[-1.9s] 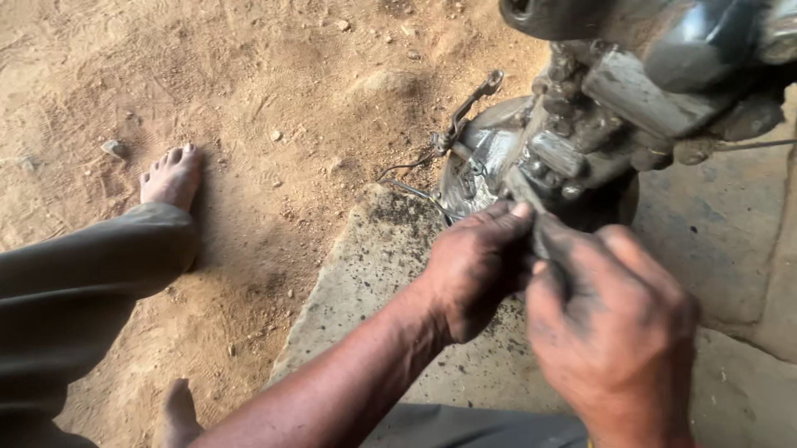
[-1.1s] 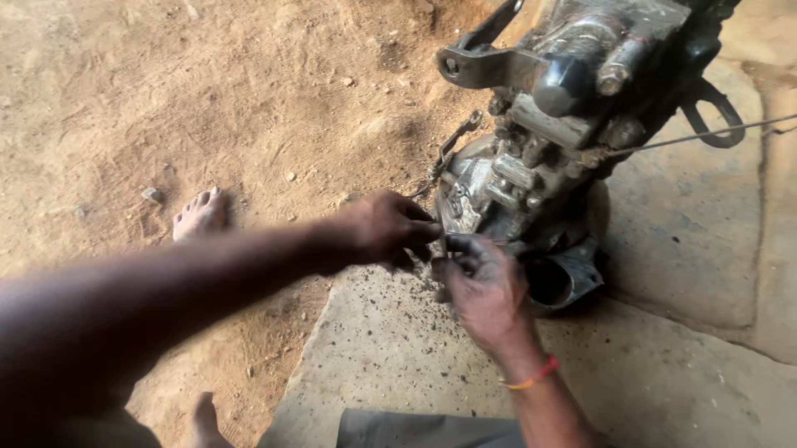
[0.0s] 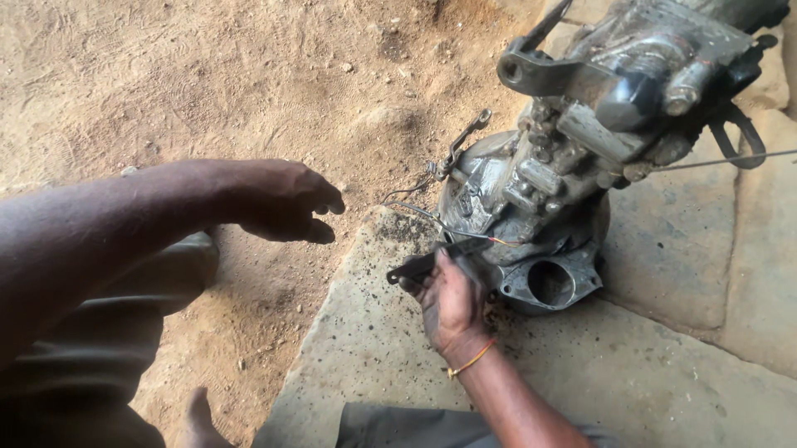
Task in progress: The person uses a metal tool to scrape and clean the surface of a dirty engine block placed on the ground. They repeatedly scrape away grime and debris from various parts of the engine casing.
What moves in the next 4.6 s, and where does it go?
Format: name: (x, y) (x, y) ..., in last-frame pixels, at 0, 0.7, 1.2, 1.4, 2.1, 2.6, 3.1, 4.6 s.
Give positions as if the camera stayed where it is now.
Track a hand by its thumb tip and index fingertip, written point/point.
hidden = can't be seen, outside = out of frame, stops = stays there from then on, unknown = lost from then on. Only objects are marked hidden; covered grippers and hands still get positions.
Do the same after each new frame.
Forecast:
flat metal scraper blade: (436, 260) (501, 240) (497, 244) (491, 236) (493, 234) (469, 256) (520, 244) (435, 249)
left hand: (332, 235)/(339, 209) (334, 235)/(339, 208) (338, 235)/(343, 208) (344, 230)/(355, 203) (360, 235)/(367, 209) (358, 233)/(365, 207) (345, 231)/(354, 205) (447, 204)/(438, 209)
right hand: (442, 255)/(432, 255) (526, 226)/(487, 234) (522, 226)/(470, 219) (518, 216)/(470, 221) (491, 226)/(478, 220) (475, 232)/(457, 227) (514, 238)/(503, 220) (429, 235)/(418, 230)

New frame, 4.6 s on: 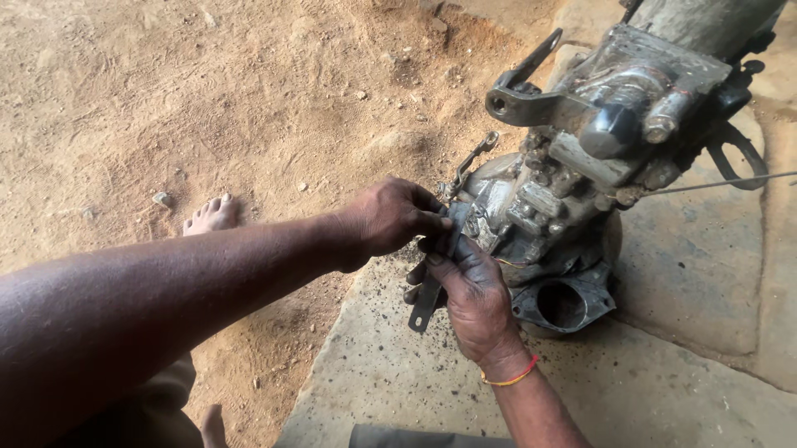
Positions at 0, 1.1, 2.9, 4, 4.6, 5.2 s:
flat metal scraper blade: (440, 266) (452, 280) (532, 313) (522, 309) (515, 304) (510, 306)
left hand: (450, 221)/(444, 225) (342, 248)/(374, 206) unknown
right hand: (432, 253)/(423, 248) (442, 268)/(432, 262) (524, 325)/(529, 294) (516, 318)/(523, 294) (509, 322)/(522, 289) (514, 317)/(499, 281)

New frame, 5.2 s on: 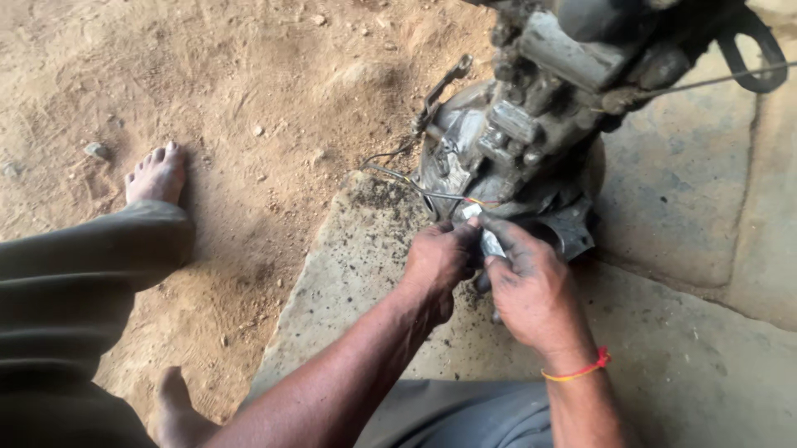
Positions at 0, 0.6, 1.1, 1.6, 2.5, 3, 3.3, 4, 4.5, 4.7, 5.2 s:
flat metal scraper blade: (489, 243) (491, 226) (484, 227) (481, 240) (501, 215) (494, 212) (504, 225) (508, 206) (497, 211) (505, 206) (507, 208)
left hand: (476, 216)/(484, 227) (474, 213)/(475, 223) (471, 208)/(472, 213) (466, 215)/(470, 221) (484, 202)/(484, 219) (483, 198)/(484, 217) (493, 213)/(493, 224) (449, 207)/(429, 183) (459, 203)/(447, 172) (487, 174)/(461, 101) (510, 161)/(498, 53)
right hand: (492, 252)/(477, 216) (493, 241)/(491, 211) (490, 239)/(488, 208) (489, 254)/(475, 219) (500, 224)/(506, 213) (496, 217)/(497, 213) (506, 221)/(506, 211) (504, 211)/(512, 201) (497, 216)/(505, 207) (505, 208)/(510, 202) (498, 213)/(507, 205)

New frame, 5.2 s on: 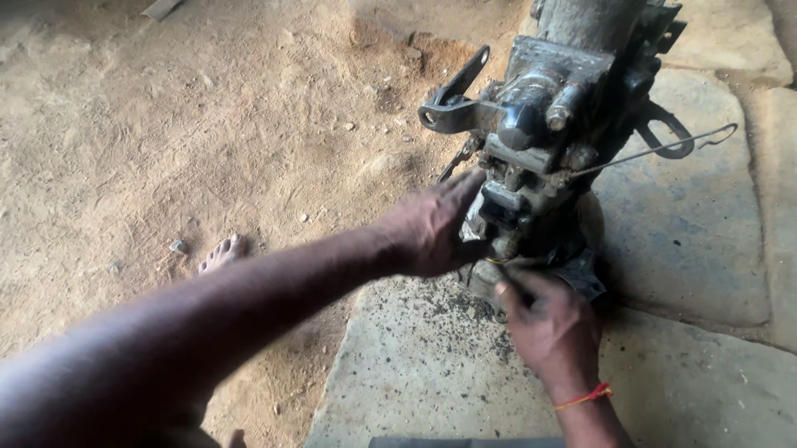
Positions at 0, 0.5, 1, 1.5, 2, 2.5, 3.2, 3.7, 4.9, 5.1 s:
flat metal scraper blade: (509, 279) (507, 285) (509, 273) (506, 289) (510, 290) (489, 290) (478, 291) (477, 294) (465, 288) (468, 285)
left hand: (498, 241)/(478, 158) (518, 206)/(498, 139) (500, 215)/(500, 189) (504, 174)/(492, 150) (457, 145)/(419, 126) (467, 116)/(468, 92) (477, 111)/(473, 95) (475, 114)/(470, 90) (473, 120)/(480, 108) (466, 111)/(468, 90)
right hand: (500, 284)/(510, 275) (496, 287)/(509, 274) (504, 278)/(515, 271) (495, 290)/(505, 286) (494, 298)/(506, 290) (479, 303)/(497, 294) (475, 303)/(488, 294) (480, 317)/(482, 287) (471, 304)/(476, 287) (474, 306)/(479, 282)

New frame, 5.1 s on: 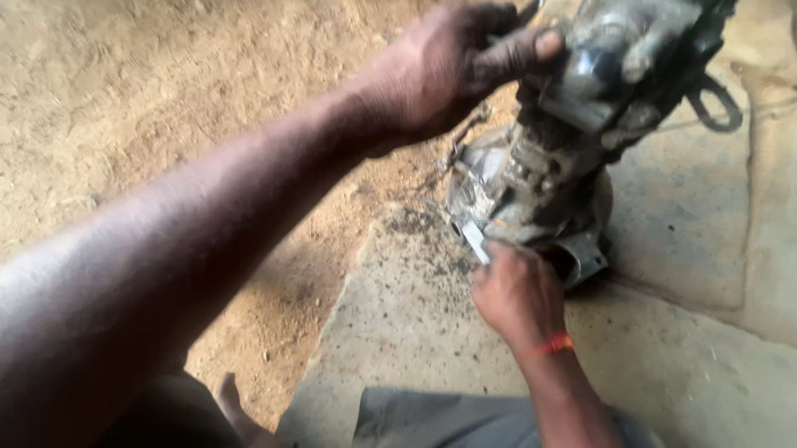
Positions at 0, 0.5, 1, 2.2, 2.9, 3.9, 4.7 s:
flat metal scraper blade: (479, 248) (476, 242) (482, 256) (444, 186) (446, 131) (450, 139) (445, 143)
left hand: (550, 47)/(527, 37) (557, 54)/(524, 28) (551, 58)/(517, 28) (441, 174)/(442, 174) (449, 132)/(451, 123) (462, 170)/(465, 170) (464, 170)/(465, 168)
right hand: (485, 267)/(489, 246) (476, 256)/(482, 241) (479, 274)/(484, 252) (448, 248)/(465, 224) (411, 290)/(425, 254) (415, 285)/(421, 261) (417, 287)/(420, 264)

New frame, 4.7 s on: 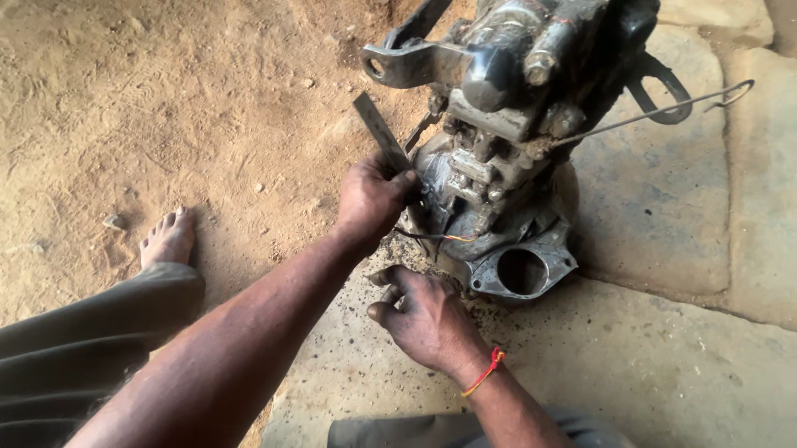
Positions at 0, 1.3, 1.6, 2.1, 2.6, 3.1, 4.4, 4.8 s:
flat metal scraper blade: (390, 147) (388, 155) (390, 196) (423, 111) (425, 117) (430, 130) (429, 132) (423, 139)
left hand: (413, 174)/(416, 172) (412, 181)/(416, 181) (407, 209)/(407, 204) (428, 138)/(441, 135) (427, 144)/(435, 140) (432, 158)/(434, 160) (433, 138)/(437, 145) (436, 152)/(438, 149)
right hand: (371, 309)/(376, 282) (370, 312)/(378, 285) (372, 315)/(386, 294) (368, 327)/(375, 298) stops

